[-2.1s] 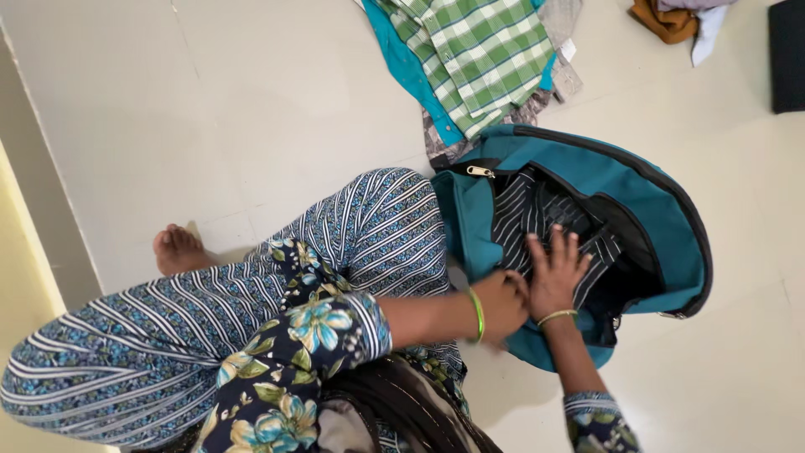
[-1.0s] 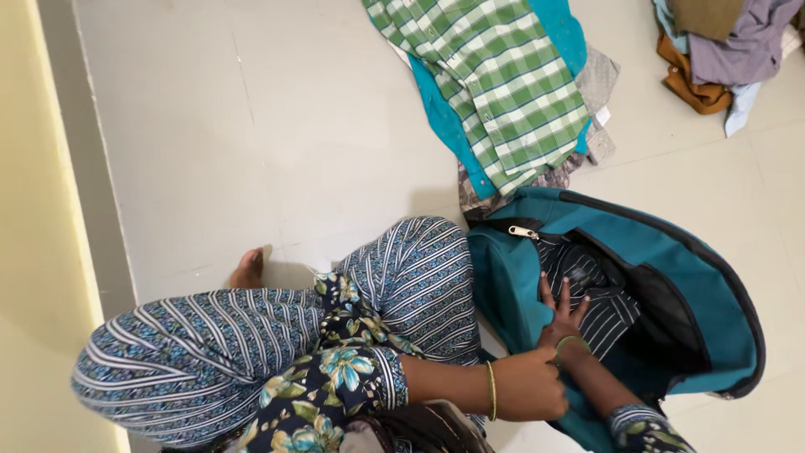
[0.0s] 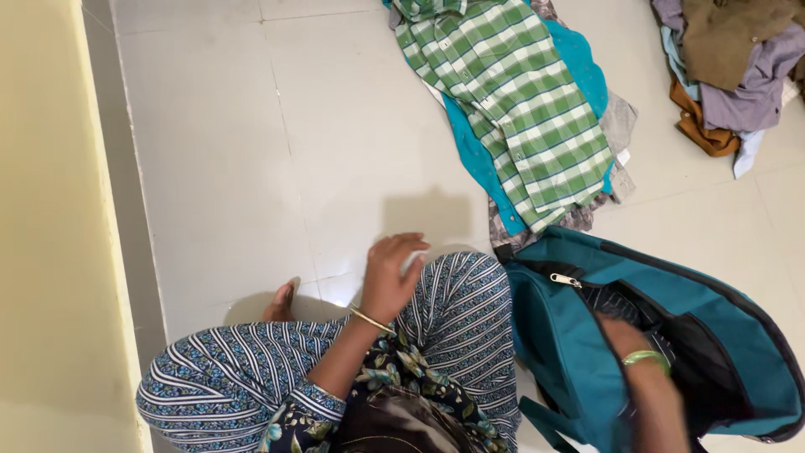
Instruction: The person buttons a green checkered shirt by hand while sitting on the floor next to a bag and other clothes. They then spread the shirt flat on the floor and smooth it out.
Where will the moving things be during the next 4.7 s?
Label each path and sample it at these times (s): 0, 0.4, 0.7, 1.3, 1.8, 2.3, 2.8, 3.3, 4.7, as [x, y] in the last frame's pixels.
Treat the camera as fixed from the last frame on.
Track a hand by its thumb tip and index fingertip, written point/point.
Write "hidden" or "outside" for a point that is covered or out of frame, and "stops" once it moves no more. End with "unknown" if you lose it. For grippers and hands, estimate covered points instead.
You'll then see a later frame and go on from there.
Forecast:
green checkered shirt: [516, 101] [516, 101] [516, 101] [511, 89] [510, 74] [458, 120] [455, 120] [466, 114] [494, 88]
black pinstriped shirt: [623, 315] [631, 325] [639, 336] stops
left hand: [421, 257]/[426, 248] [405, 232]/[408, 224] [395, 230]/[400, 222] [393, 230]/[398, 223] [399, 219]/[402, 213] [344, 207]/[365, 194] [352, 209]/[371, 197] [369, 215]/[366, 202] [231, 116]/[232, 110]
right hand: [573, 325]/[583, 311] [533, 212]/[541, 193] [524, 221]/[523, 207] [543, 194]/[540, 191] [530, 141]/[527, 139] [347, 265]/[343, 254] [389, 267]/[388, 224] [398, 250]/[391, 226] outside

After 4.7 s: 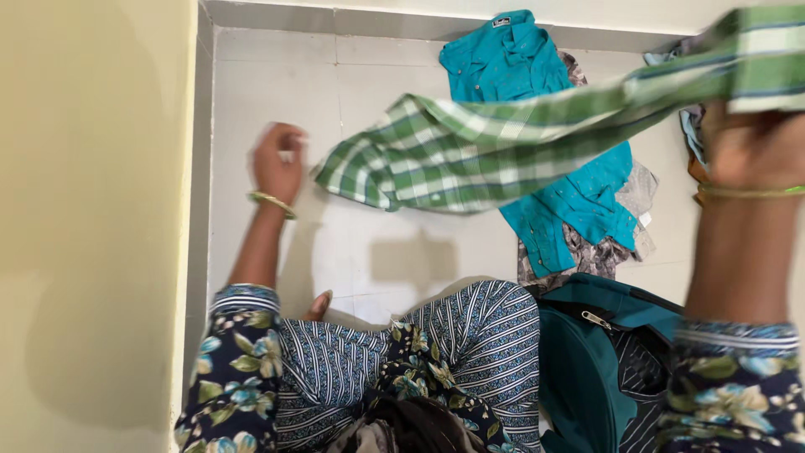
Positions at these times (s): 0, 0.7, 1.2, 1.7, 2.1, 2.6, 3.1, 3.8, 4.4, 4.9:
green checkered shirt: [516, 145] [552, 163] [553, 193] [513, 262] [431, 124] [466, 12] [393, 146] [383, 170] [371, 175] [367, 172]
left hand: [297, 140]/[300, 135] [429, 211]/[430, 185] [364, 242]/[369, 228] [281, 235]/[280, 201] [248, 58]/[251, 54] [198, 27]/[202, 13] [281, 229]/[290, 219] [319, 263]/[320, 253] [281, 236]/[283, 233] [242, 228]/[240, 231]
right hand: outside [774, 167]/[722, 137] unknown

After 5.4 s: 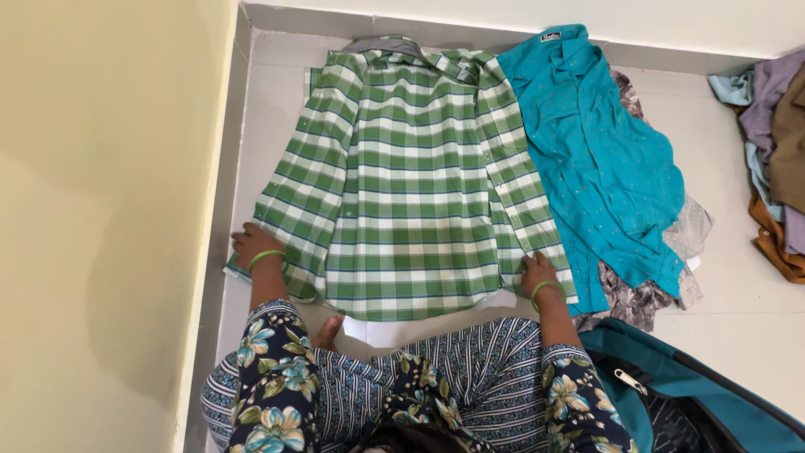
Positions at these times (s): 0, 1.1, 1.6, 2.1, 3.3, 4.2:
green checkered shirt: [405, 186] [415, 185] [416, 188] [415, 187] [404, 199] [409, 209]
left hand: [272, 241]/[243, 226] [380, 252]/[388, 242] [388, 305]/[387, 285] [386, 327]/[403, 294] [390, 278]/[392, 271] [398, 283]/[398, 282]
right hand: [521, 269]/[522, 250] [488, 264]/[484, 254] [452, 302]/[442, 287] [438, 319]/[430, 290] [431, 287]/[424, 276] [435, 293]/[423, 277]

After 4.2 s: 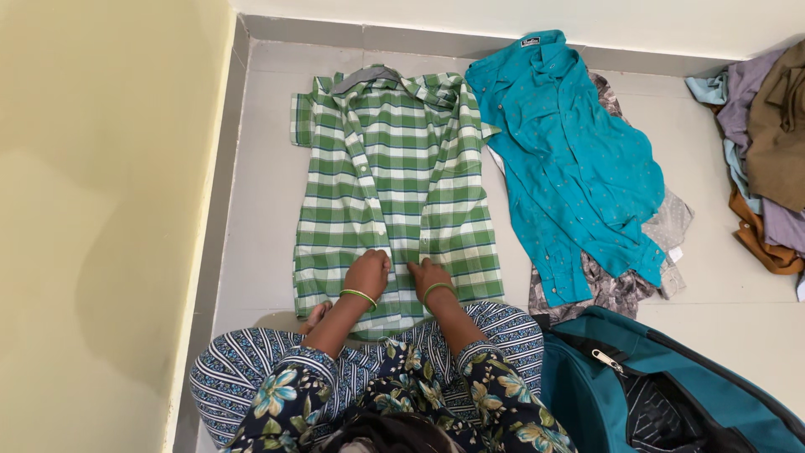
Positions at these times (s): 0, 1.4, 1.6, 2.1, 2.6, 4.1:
green checkered shirt: [396, 199] [377, 195] [377, 195] [375, 199] stops
left hand: [386, 268]/[385, 267] [395, 279]/[394, 276] stops
right hand: [422, 279]/[411, 265] [407, 288]/[414, 272] [404, 288]/[410, 272] [404, 289]/[408, 272] [407, 284]/[409, 271] [400, 281]/[405, 270]

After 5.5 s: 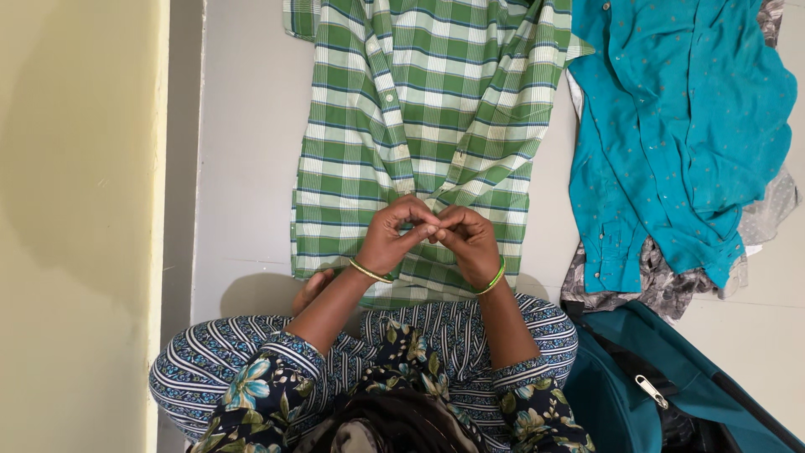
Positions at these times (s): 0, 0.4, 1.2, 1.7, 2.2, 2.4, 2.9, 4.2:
left hand: [433, 228]/[434, 224] [434, 232]/[435, 226] [429, 228]/[428, 222] [428, 226]/[421, 220] [423, 231]/[418, 214] [429, 230]/[424, 220] [431, 230]/[429, 222] [405, 220]/[406, 198]
right hand: [437, 232]/[440, 228] [438, 234]/[440, 231] [434, 233]/[435, 229] [427, 235]/[426, 209] [422, 246]/[417, 228] [418, 261]/[419, 252] [416, 265]/[408, 249] [431, 221]/[423, 204]

